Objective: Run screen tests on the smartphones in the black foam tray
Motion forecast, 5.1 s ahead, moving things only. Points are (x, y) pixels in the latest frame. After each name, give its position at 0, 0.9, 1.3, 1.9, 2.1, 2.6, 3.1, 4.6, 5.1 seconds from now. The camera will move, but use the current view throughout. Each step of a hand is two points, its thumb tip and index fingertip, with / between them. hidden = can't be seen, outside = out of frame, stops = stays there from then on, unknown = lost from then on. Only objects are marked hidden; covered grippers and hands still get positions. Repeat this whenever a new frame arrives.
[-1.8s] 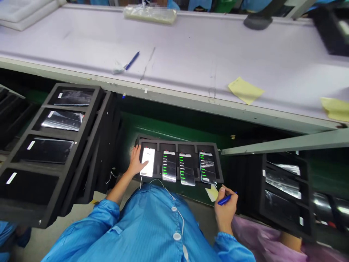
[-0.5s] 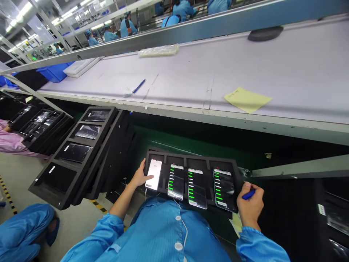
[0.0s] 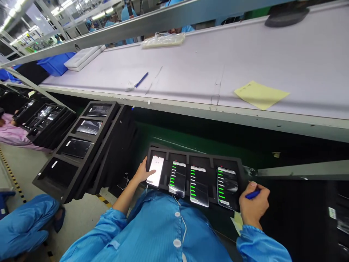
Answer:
blue pen: (252, 194) (254, 196) (255, 197) (255, 196) (256, 197) (255, 197) (255, 197) (182, 169) (182, 170)
white earphone cable: (179, 207) (179, 207) (179, 207) (179, 207) (179, 207) (179, 207) (181, 209) (185, 214) (185, 215)
left hand: (157, 172)/(147, 157) (159, 173)/(147, 157) (158, 173)/(147, 157) (156, 168)/(147, 158) (159, 173)/(147, 158) (154, 175)/(147, 160) (146, 177)/(144, 180) (174, 197)/(172, 201) (176, 198)/(177, 203)
right hand: (252, 185)/(253, 187) (252, 185)/(253, 187) (253, 184)/(253, 187) (253, 185)/(254, 187) (254, 185)/(254, 187) (252, 186)/(256, 190) (253, 187)/(256, 190) (175, 164)/(175, 164) (176, 165)/(175, 163)

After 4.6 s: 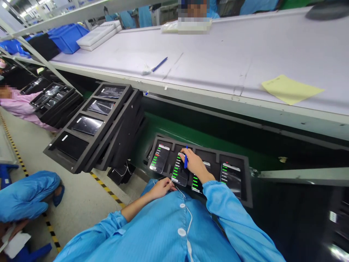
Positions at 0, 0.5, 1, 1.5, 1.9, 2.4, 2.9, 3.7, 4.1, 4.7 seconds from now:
blue pen: (186, 159) (187, 160) (186, 163) (211, 163) (254, 193) (258, 190) stops
left hand: (176, 184)/(173, 188) (178, 185)/(177, 190) (181, 186)/(177, 190) (172, 183)/(170, 181) (180, 185)/(180, 170) (185, 191)/(187, 174) (181, 184)/(183, 170) (187, 186)/(190, 171) (178, 180)/(180, 168) (185, 187)/(189, 174)
right hand: (180, 154)/(179, 154) (181, 155)/(179, 154) (179, 159)/(178, 155) (202, 158)/(204, 154) (251, 181)/(252, 182) (256, 180)/(254, 184) (261, 182)/(256, 185) (265, 182)/(257, 184) stops

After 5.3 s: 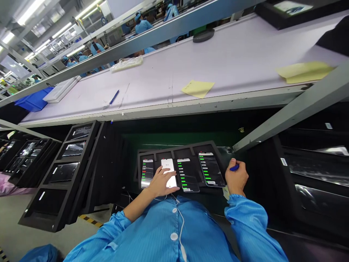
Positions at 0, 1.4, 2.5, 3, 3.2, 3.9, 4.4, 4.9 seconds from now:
white earphone cable: (177, 204) (177, 204) (177, 204) (177, 204) (177, 204) (176, 208) (181, 211) (178, 220)
left hand: (177, 189)/(177, 175) (176, 188)/(175, 175) (176, 192)/(176, 179) (171, 190)/(170, 182) (169, 191)/(169, 184) (166, 194)/(165, 199) (166, 186)/(167, 196) (169, 195)/(171, 206)

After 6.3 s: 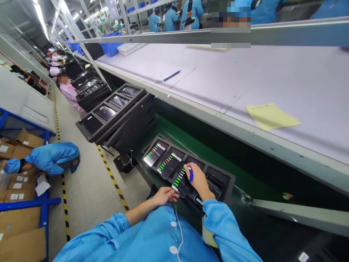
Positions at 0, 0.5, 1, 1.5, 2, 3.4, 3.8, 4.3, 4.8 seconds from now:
blue pen: (191, 174) (191, 174) (234, 205) (232, 205) (230, 202) (181, 195) (182, 199) (188, 196) (189, 208)
left hand: (177, 190)/(176, 195) (178, 191)/(177, 196) (181, 194)/(182, 180) (182, 192)/(181, 175) (167, 172)/(167, 169) (153, 137)/(154, 143) stops
right hand: (186, 167)/(185, 168) (185, 165)/(186, 167) (235, 194)/(234, 198) (233, 194)/(231, 198) (231, 193)/(229, 195) (182, 186)/(182, 178) (185, 188)/(184, 181) (184, 185)/(182, 179) (187, 197)/(187, 189)

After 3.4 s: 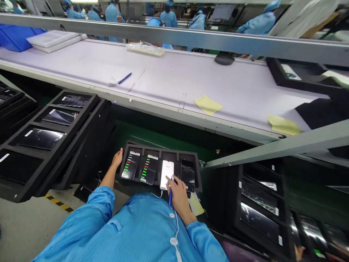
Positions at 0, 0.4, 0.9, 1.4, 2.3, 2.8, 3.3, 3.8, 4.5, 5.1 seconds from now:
blue pen: (171, 194) (173, 196) (176, 191) (181, 201) (180, 193) (177, 195) (177, 202) (174, 202) (178, 204) (196, 176)
white earphone cable: (172, 207) (172, 207) (172, 207) (172, 207) (172, 207) (172, 207) (172, 207) (172, 207) (167, 213) (170, 211)
left hand: (121, 148)/(124, 153) (122, 148)/(124, 153) (123, 148)/(124, 154) (123, 148)/(124, 154) (123, 148)/(124, 154) (123, 148)/(124, 154) (123, 148)/(124, 154) (107, 173)/(112, 171) (163, 193)/(162, 196) (166, 192)/(165, 206)
right hand: (168, 185)/(165, 177) (171, 185)/(167, 178) (169, 183)/(165, 178) (176, 192)/(172, 184) (175, 184)/(174, 179) (172, 187)/(171, 183) (172, 193)/(170, 187) (169, 193)/(166, 187) (170, 195)/(167, 192) (191, 168)/(189, 167)

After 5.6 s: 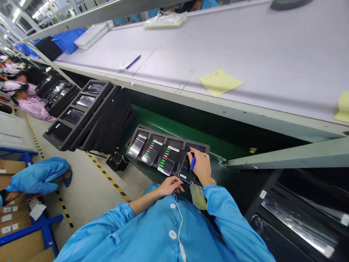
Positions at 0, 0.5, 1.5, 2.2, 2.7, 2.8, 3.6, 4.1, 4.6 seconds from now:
blue pen: (193, 163) (194, 161) (196, 182) (196, 180) (190, 192) (192, 184) (198, 178) (198, 179) (191, 184)
white earphone cable: (176, 201) (177, 201) (170, 190) stops
left hand: (184, 182)/(182, 185) (184, 180)/(183, 184) (145, 167)/(143, 171) (124, 140)/(131, 145) (132, 134)/(134, 137) stops
right hand: (190, 154)/(188, 154) (190, 153)/(189, 151) (190, 173)/(192, 172) (191, 170)/(194, 168) (185, 181)/(186, 178) (188, 174)/(190, 171) (193, 168)/(198, 168) (192, 171)/(198, 171) (186, 173)/(190, 172)

